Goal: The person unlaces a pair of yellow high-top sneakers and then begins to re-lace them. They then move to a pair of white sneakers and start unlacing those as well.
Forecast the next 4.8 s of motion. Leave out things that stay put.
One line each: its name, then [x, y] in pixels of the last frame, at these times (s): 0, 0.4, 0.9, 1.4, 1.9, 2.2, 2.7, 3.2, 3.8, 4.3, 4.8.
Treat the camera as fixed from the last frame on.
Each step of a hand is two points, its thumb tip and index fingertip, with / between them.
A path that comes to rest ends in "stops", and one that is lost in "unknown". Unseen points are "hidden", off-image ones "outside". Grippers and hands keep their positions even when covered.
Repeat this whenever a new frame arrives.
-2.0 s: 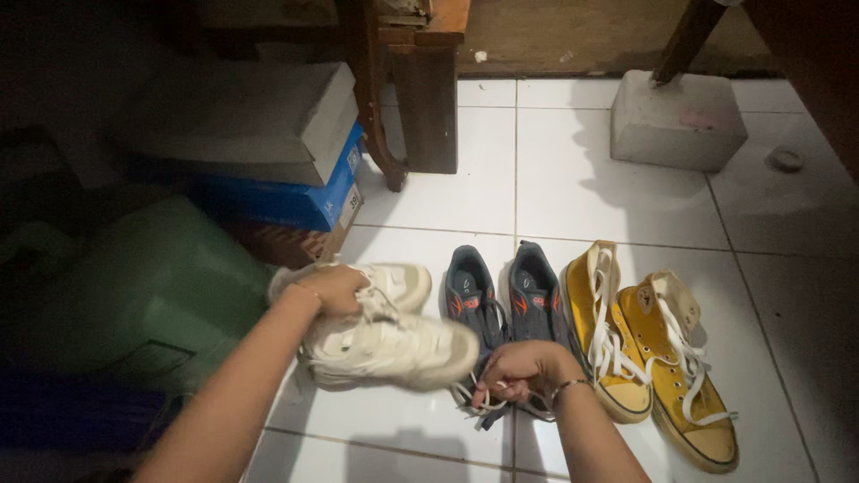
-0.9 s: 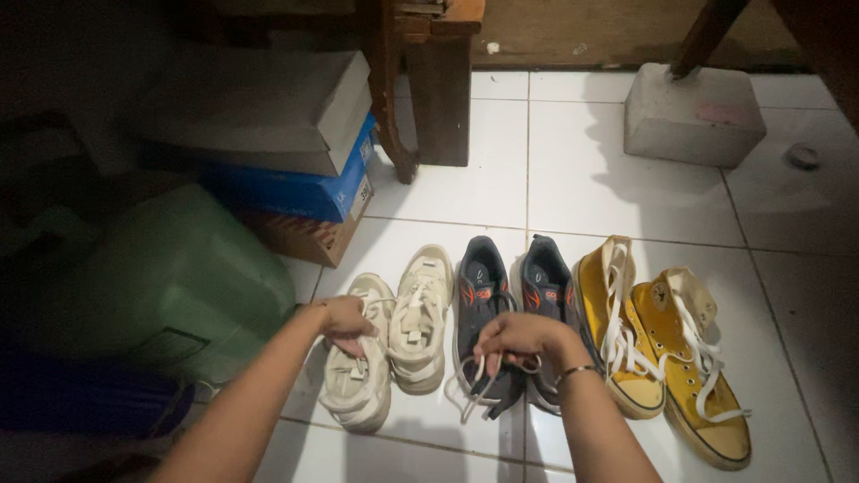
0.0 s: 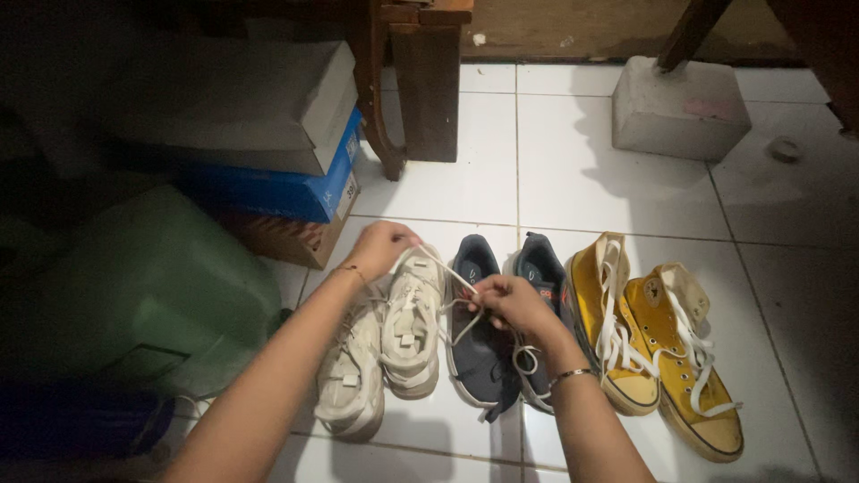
white shoelace: [463, 288] [458, 300] [470, 285] [461, 297] [462, 300] [501, 315] [506, 314] stops
left hand: [413, 244]/[416, 245] [432, 257]/[438, 250] [416, 260]/[417, 258] [413, 267]/[414, 262] [411, 267]/[414, 264] [414, 267]/[414, 263] [417, 266]/[418, 262] stops
right hand: [479, 300]/[472, 297] [475, 263]/[473, 255] [454, 256]/[450, 257] [446, 254]/[446, 256] [441, 258]/[442, 259] [441, 262]/[443, 263] [440, 260]/[440, 254] [440, 260]/[439, 256] [437, 250]/[438, 253] [443, 258]/[441, 256] [438, 260]/[438, 259]

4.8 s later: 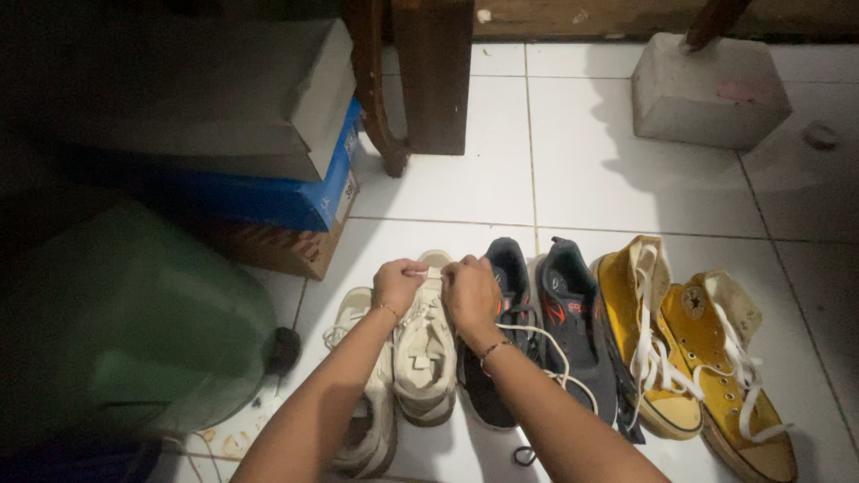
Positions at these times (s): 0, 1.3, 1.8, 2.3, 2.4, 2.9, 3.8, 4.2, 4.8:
white shoelace: [523, 329] [524, 329] [525, 328] [477, 322] [476, 322] [520, 327] [520, 326] [523, 326] [450, 279]
left hand: [422, 276]/[423, 267] [432, 273]/[426, 265] [425, 271]/[425, 264] [424, 272]/[422, 265] [424, 272]/[422, 264] [428, 270]/[423, 265] [429, 270]/[425, 264] [421, 270]/[418, 257] [370, 206]/[369, 189]
right hand: [447, 273]/[447, 272] [451, 271]/[456, 270] [455, 272]/[453, 269] [458, 267]/[458, 265] [460, 270]/[459, 267] [452, 270]/[454, 271] [449, 270]/[455, 268] [451, 274]/[455, 267] [468, 295]/[463, 280]

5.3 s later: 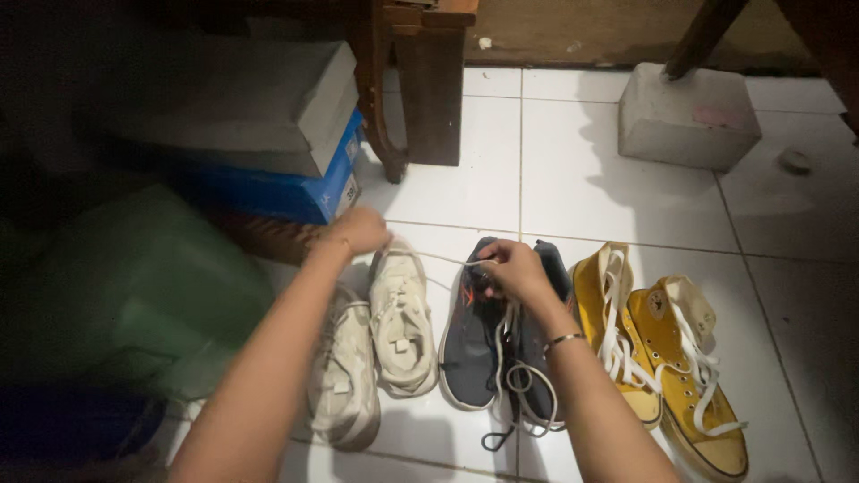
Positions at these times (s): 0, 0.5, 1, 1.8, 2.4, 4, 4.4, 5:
white sneaker being laced: [403, 319] [412, 323] [414, 334] [417, 340] [417, 340] [418, 334] [417, 345] [417, 345]
white shoelace: [443, 259] [425, 256] [376, 199] [388, 207] [438, 269] [365, 195] [342, 214] [405, 237]
left hand: [384, 235]/[377, 237] [407, 255]/[403, 258] [318, 113]/[317, 136] [299, 9]/[315, 44] [390, 62]/[381, 51] outside outside [470, 108]/[488, 111]
right hand: [483, 267]/[481, 262] [412, 328]/[406, 292] [424, 340]/[416, 302] [455, 308]/[452, 278] [617, 188]/[592, 154] [434, 342]/[431, 303] [441, 332]/[452, 301] [536, 135]/[516, 157]

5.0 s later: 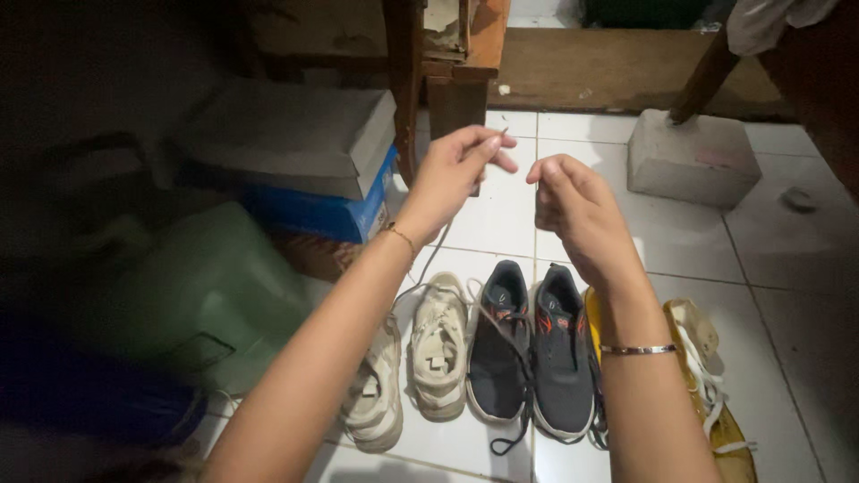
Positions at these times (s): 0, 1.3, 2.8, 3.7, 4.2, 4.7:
white shoelace: [440, 246] [480, 229] [469, 214] [474, 240] [475, 242] [483, 234]
left hand: [496, 144]/[510, 147] [500, 180]/[505, 188] [441, 45]/[461, 46] [489, 156]/[495, 171] [499, 152]/[504, 161] [508, 165]/[521, 158]
right hand: [549, 166]/[532, 183] [522, 223]/[518, 219] [546, 162]/[527, 114] [502, 207]/[498, 208] [505, 183]/[494, 184] [507, 175]/[497, 188]

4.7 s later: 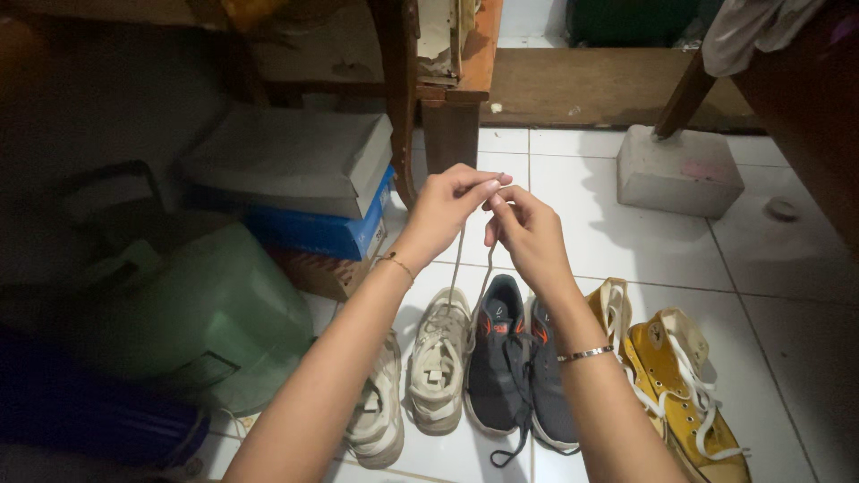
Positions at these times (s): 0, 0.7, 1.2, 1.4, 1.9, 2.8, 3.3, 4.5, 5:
white sneaker being laced: [439, 361] [438, 357] [436, 364] [436, 365] [438, 377] [441, 389] stops
white shoelace: [472, 252] [464, 213] [436, 212] [459, 221] [480, 205] [472, 201] [439, 206] [500, 334] [468, 324]
left hand: [493, 187]/[506, 180] [485, 94]/[495, 88] [445, 57]/[458, 49] [508, 75]/[518, 64] [528, 98]/[537, 90] [518, 102]/[528, 95] [479, 71]/[490, 57] [459, 142]/[468, 146] [437, 232]/[458, 236]
right hand: [493, 196]/[485, 208] [447, 368]/[462, 336] [443, 366]/[453, 348] [448, 314]/[449, 299] [421, 300]/[424, 284] [421, 301]/[419, 290] [450, 347]/[444, 346] [609, 200]/[596, 202] [562, 261]/[552, 259]

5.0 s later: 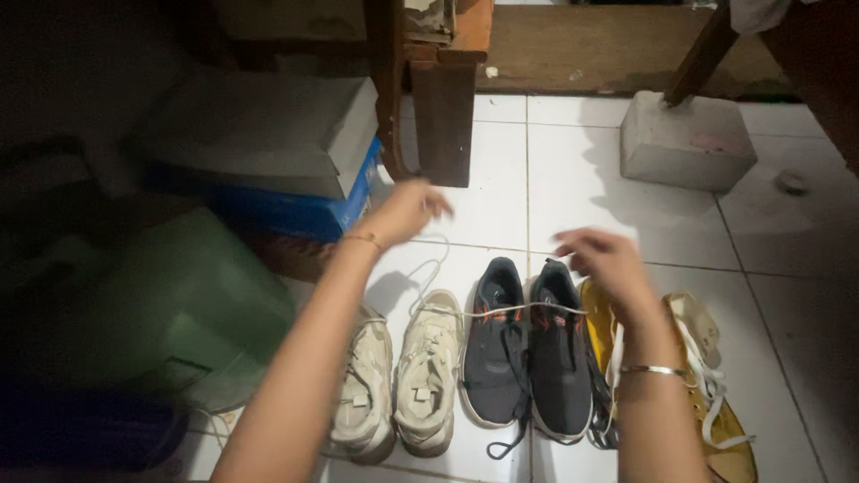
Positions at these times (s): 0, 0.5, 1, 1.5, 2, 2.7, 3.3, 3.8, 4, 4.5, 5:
white shoelace: [463, 311] [495, 305] [500, 305] stops
left hand: [429, 210]/[452, 215] [415, 304]/[417, 299] [419, 310]/[422, 308] [420, 308]/[424, 302] [420, 312]/[424, 307] [423, 318]/[428, 306] [424, 324]/[424, 317] [425, 317]/[405, 326] [425, 324]/[417, 336] [414, 310]/[422, 305] [423, 323]/[428, 314]
right hand: [568, 242]/[557, 239] [455, 314]/[454, 319] [451, 318]/[454, 325] [437, 329]/[442, 327] [435, 329]/[442, 327] [431, 327]/[439, 325] [430, 329]/[438, 320] [435, 334]/[437, 316] stops

